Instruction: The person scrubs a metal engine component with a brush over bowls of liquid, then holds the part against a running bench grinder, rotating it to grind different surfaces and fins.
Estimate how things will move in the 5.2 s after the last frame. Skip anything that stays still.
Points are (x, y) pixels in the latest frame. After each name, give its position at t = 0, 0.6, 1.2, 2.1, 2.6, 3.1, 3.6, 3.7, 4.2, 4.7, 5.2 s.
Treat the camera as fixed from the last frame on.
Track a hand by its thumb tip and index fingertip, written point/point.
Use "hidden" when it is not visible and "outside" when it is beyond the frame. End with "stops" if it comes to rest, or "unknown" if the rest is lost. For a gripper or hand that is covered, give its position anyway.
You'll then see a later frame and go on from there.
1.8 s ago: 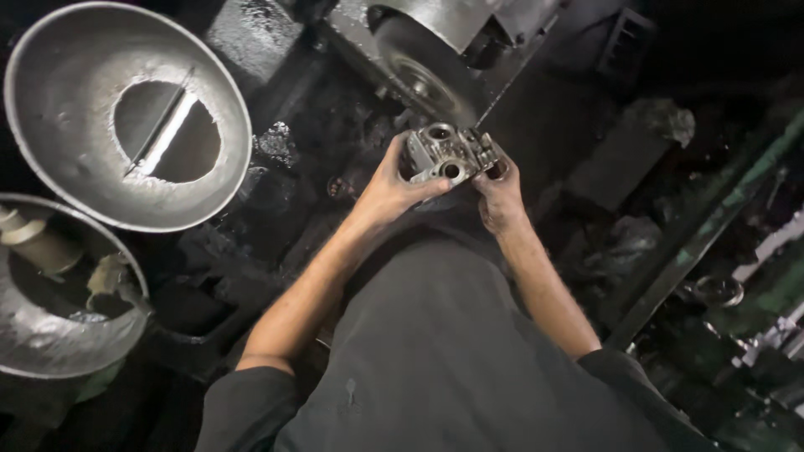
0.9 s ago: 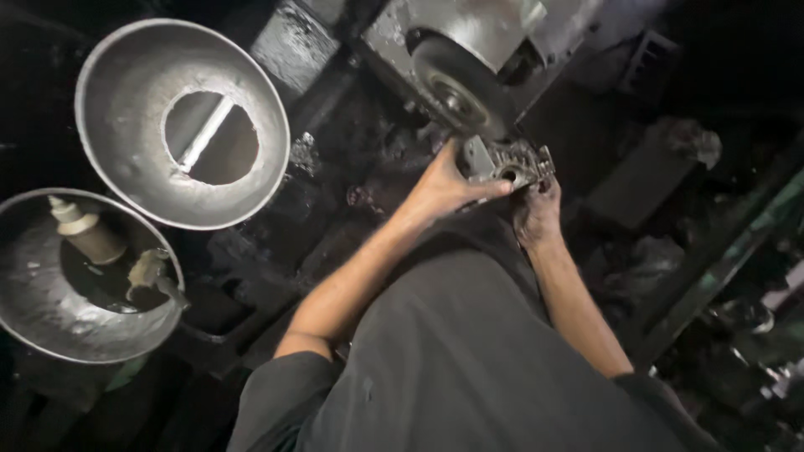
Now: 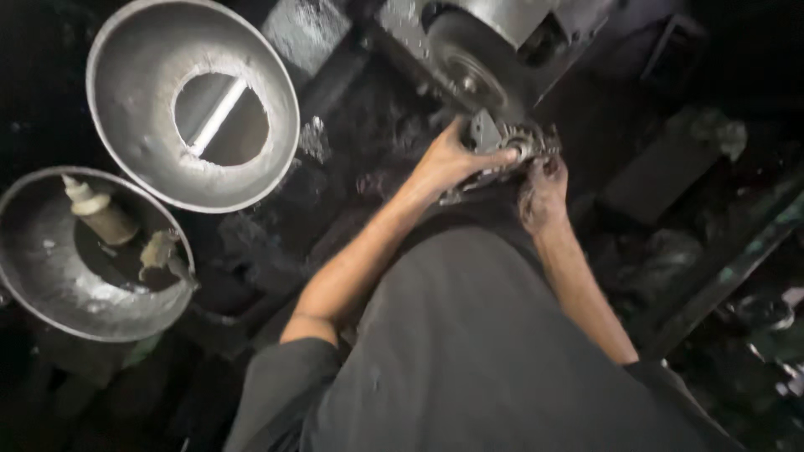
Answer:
finned metal engine cylinder head: (505, 153) (451, 135) (456, 128) (512, 175) (479, 166) (460, 144) (457, 142) (458, 141) (482, 151) stops
left hand: (510, 156)/(483, 112) (464, 173)/(419, 100) (481, 154)/(424, 112) (507, 213)/(464, 146) (483, 195)/(463, 144) (468, 161)/(441, 137) (463, 149)/(433, 129) (463, 148)/(433, 128) (490, 148)/(463, 128) (492, 144)/(475, 125) (488, 146)/(464, 121)
right hand: (534, 157)/(530, 142) (490, 136)/(451, 125) (480, 141)/(448, 125) (562, 210)/(524, 160) (490, 186)/(509, 157) (475, 144)/(477, 135) (472, 131)/(473, 124) (472, 132)/(471, 124) (499, 131)/(500, 130) stops

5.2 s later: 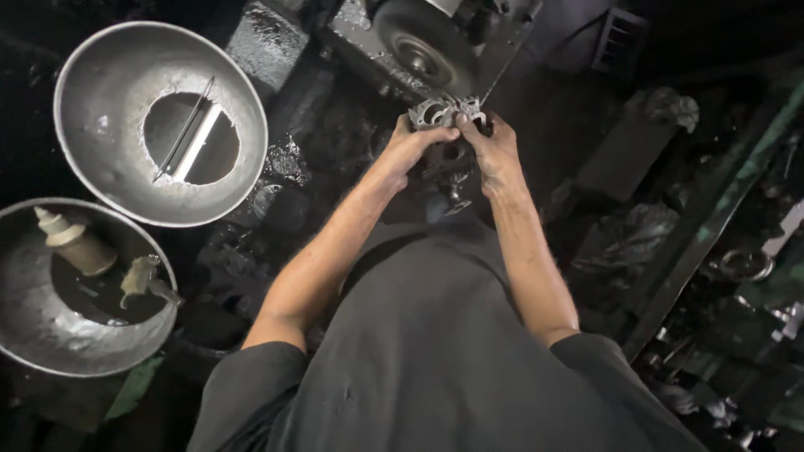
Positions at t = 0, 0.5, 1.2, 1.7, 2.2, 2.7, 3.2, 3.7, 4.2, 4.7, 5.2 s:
finned metal engine cylinder head: (446, 133) (472, 152) (455, 154) (459, 139) (473, 148) (441, 143) (473, 147) (444, 140) (530, 169) (451, 191) (444, 157)
left hand: (452, 131)/(428, 115) (463, 156)/(450, 125) (465, 186)/(401, 143) (460, 147)/(413, 121) (464, 133)/(443, 118) (440, 148)/(402, 115) (469, 128)/(452, 110) (442, 135)/(413, 115) (469, 134)/(479, 139) (431, 141)/(469, 145) (373, 171)/(405, 143)
right hand: (460, 120)/(462, 114) (501, 157)/(512, 116) (483, 104)/(438, 132) (495, 101)/(455, 122) (510, 116)/(468, 128) (483, 107)/(440, 116) (511, 120)/(472, 132) (484, 110)/(453, 119) (564, 129)/(523, 134) (508, 214)/(479, 177) (495, 167)/(462, 145)

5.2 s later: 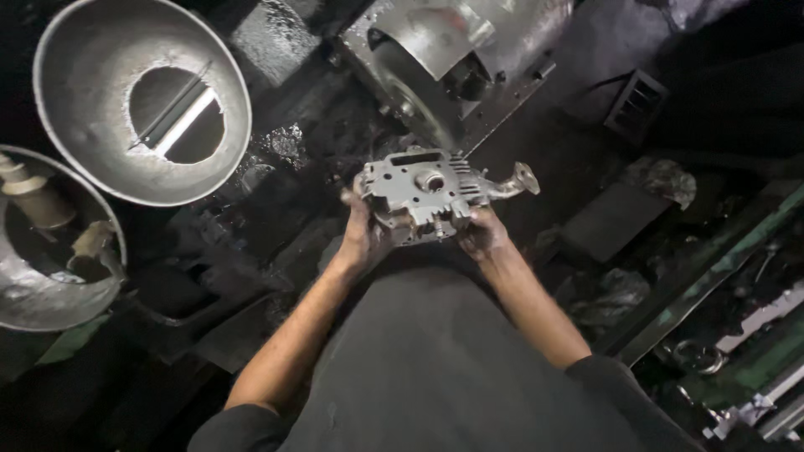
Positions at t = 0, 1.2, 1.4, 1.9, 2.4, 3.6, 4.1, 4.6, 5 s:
finned metal engine cylinder head: (425, 192) (427, 174) (455, 180) (427, 172) (453, 173) (462, 178) (478, 162) (487, 156) (491, 154)
left hand: (347, 193)/(389, 170) (411, 176)/(385, 147) (444, 174)/(421, 149) (406, 179)/(385, 151) (433, 164)/(418, 140) (462, 196)/(441, 165) (474, 172)/(460, 144) (492, 174)/(466, 124) (493, 171)/(469, 122)
right hand: (472, 214)/(448, 181) (472, 176)/(450, 153) (506, 184)/(477, 158) (473, 174)/(444, 157) (498, 175)/(473, 155) (487, 145)/(491, 159) (493, 119)/(500, 127) (514, 110)/(520, 122) (505, 111)/(511, 113)

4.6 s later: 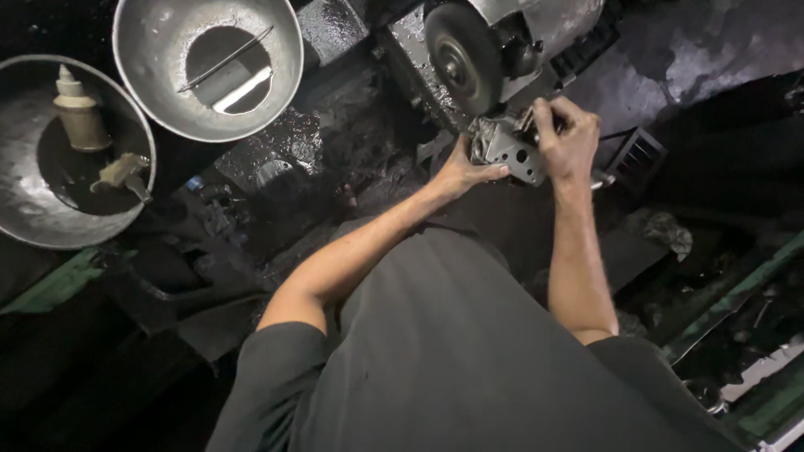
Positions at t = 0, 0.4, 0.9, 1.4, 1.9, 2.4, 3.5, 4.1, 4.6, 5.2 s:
finned metal engine cylinder head: (509, 148) (513, 144) (479, 178) (455, 159) (474, 156) (459, 165) (457, 179) (454, 156) (452, 156) (498, 198)
left hand: (512, 164)/(490, 121) (513, 161)/(493, 121) (465, 199)/(461, 143) (466, 144)/(432, 127) (485, 173)/(450, 123) (467, 153)/(444, 131) (471, 182)/(438, 129) (471, 134)/(425, 124) (469, 135)/(420, 129) (497, 205)/(489, 155)
right hand: (540, 103)/(543, 118) (533, 96)/(537, 103) (527, 143)/(533, 165) (505, 120)/(491, 128) (534, 118)/(524, 138) (509, 130)/(494, 138) (501, 140)/(485, 138) (465, 121)/(430, 130) (464, 115)/(429, 128) (550, 154)/(545, 170)

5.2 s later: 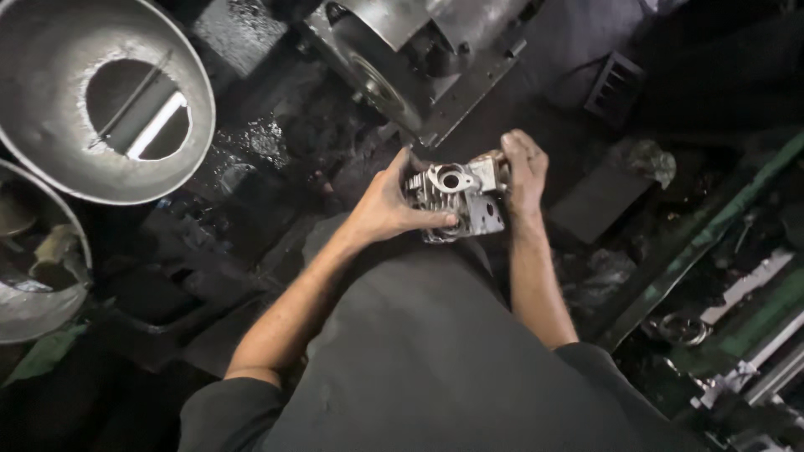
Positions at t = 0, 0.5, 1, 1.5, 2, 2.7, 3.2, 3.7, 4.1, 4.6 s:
finned metal engine cylinder head: (457, 198) (482, 190) (445, 174) (466, 161) (478, 133) (476, 140) (469, 137) (488, 119) (453, 144) (435, 172)
left hand: (452, 219)/(438, 159) (453, 256)/(444, 160) (427, 231)/(402, 149) (451, 192)/(433, 148) (457, 155)/(448, 134) (462, 162)/(454, 135) (444, 145)/(446, 131) (461, 139)/(464, 117) (432, 152)/(436, 137) (390, 220)/(355, 182)
right hand: (506, 137)/(504, 154) (534, 147)/(516, 156) (509, 151)/(489, 133) (496, 162)/(493, 118) (501, 108)/(491, 81) (518, 158)/(498, 122) (497, 124)/(481, 107) (518, 129)/(510, 94) (485, 121)/(460, 122) (455, 139)/(433, 146)

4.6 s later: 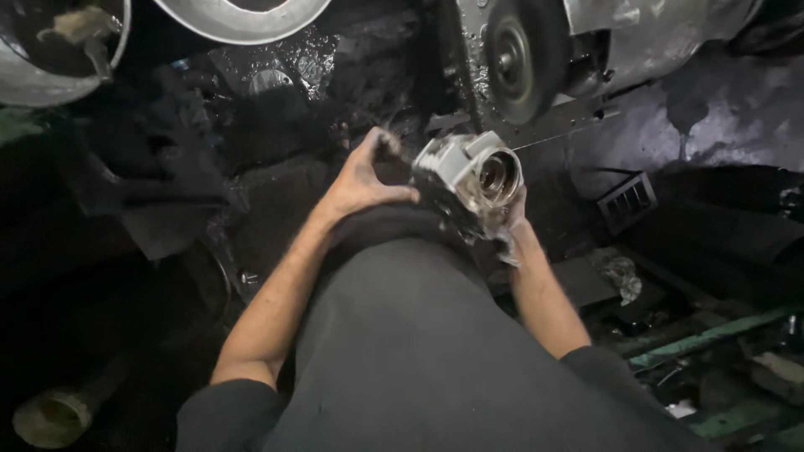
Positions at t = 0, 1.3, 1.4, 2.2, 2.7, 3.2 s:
finned metal engine cylinder head: (469, 182) (466, 168) (474, 182) (449, 147) (454, 147) (457, 158)
left hand: (420, 199)/(407, 147) (488, 167)/(470, 128) (490, 174)/(468, 135) (461, 138)/(440, 116) (469, 143)/(449, 96) (474, 158)/(450, 111)
right hand: (504, 163)/(479, 159) (496, 170)/(493, 174) (499, 184)/(493, 188) (480, 143)/(476, 141) (478, 147)/(474, 156) (481, 160)/(479, 166)

